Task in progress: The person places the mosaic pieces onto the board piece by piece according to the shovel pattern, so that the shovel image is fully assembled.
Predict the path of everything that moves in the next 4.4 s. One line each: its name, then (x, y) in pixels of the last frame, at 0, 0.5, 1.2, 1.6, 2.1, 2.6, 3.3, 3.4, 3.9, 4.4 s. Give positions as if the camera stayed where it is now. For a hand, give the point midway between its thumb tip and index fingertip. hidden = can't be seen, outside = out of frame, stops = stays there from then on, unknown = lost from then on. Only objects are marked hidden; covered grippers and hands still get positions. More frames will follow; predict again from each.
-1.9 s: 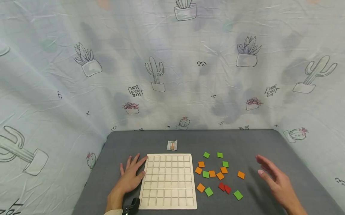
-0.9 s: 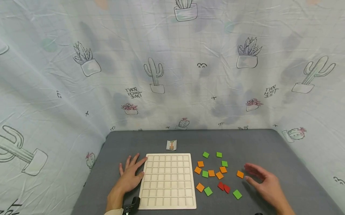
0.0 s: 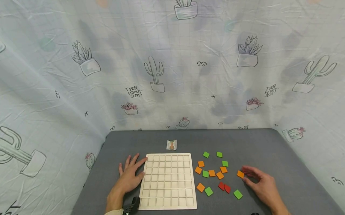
orange square mosaic tile: (240, 174) (241, 174) (242, 173) (240, 169) (226, 161) (207, 158) (181, 155) (179, 155) (172, 160) (168, 162)
right hand: (241, 175) (242, 174) (243, 173) (242, 169) (227, 161) (208, 157) (181, 154) (178, 155) (171, 159) (167, 161)

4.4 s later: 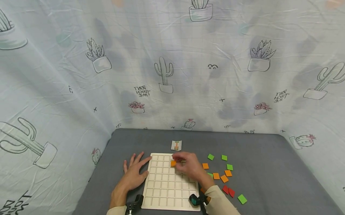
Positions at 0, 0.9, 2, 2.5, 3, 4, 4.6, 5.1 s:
right hand: (172, 162) (171, 163) (193, 170) (218, 180) (235, 190) (244, 198) (242, 200) (241, 200)

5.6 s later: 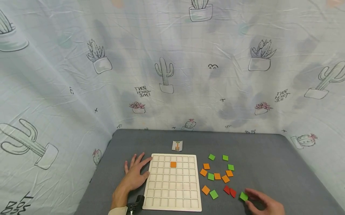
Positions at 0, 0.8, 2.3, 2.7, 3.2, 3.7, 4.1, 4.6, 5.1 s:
green square mosaic tile: (244, 196) (222, 177) (177, 153) (170, 153) (168, 155) stops
right hand: (244, 198) (222, 178) (176, 153) (168, 153) (166, 155) (166, 158) (165, 159) (164, 159) (175, 157)

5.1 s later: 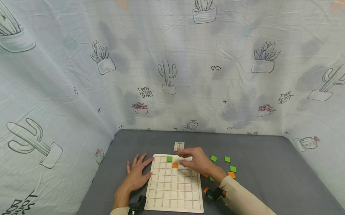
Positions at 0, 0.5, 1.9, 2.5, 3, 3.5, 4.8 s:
green square mosaic tile: (233, 169) (233, 169) (233, 169) (233, 168) (233, 168) (234, 166) (208, 150)
right hand: (177, 159) (197, 164) (236, 169) (234, 169) (233, 169) (235, 167) (209, 151)

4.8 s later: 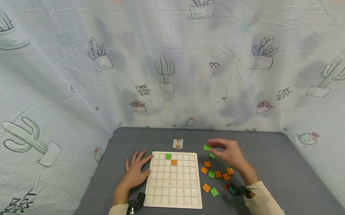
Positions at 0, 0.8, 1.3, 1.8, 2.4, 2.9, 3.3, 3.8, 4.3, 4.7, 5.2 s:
green square mosaic tile: (207, 148) (187, 147) (179, 150) (175, 149) (174, 153) stops
right hand: (208, 148) (187, 147) (178, 150) (174, 149) (171, 153) (170, 153) (174, 153) (186, 154) (199, 154) (212, 153) (224, 154)

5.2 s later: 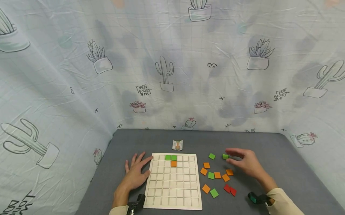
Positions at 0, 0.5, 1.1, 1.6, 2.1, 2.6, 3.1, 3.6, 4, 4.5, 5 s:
green square mosaic tile: (225, 156) (225, 156) (225, 157) (226, 156) (224, 156) (216, 152) (204, 151) (192, 152) (186, 153) (182, 156) (180, 157)
right hand: (226, 157) (226, 156) (225, 157) (226, 157) (225, 156) (217, 153) (204, 152) (191, 153) (185, 154) (182, 156) (179, 157)

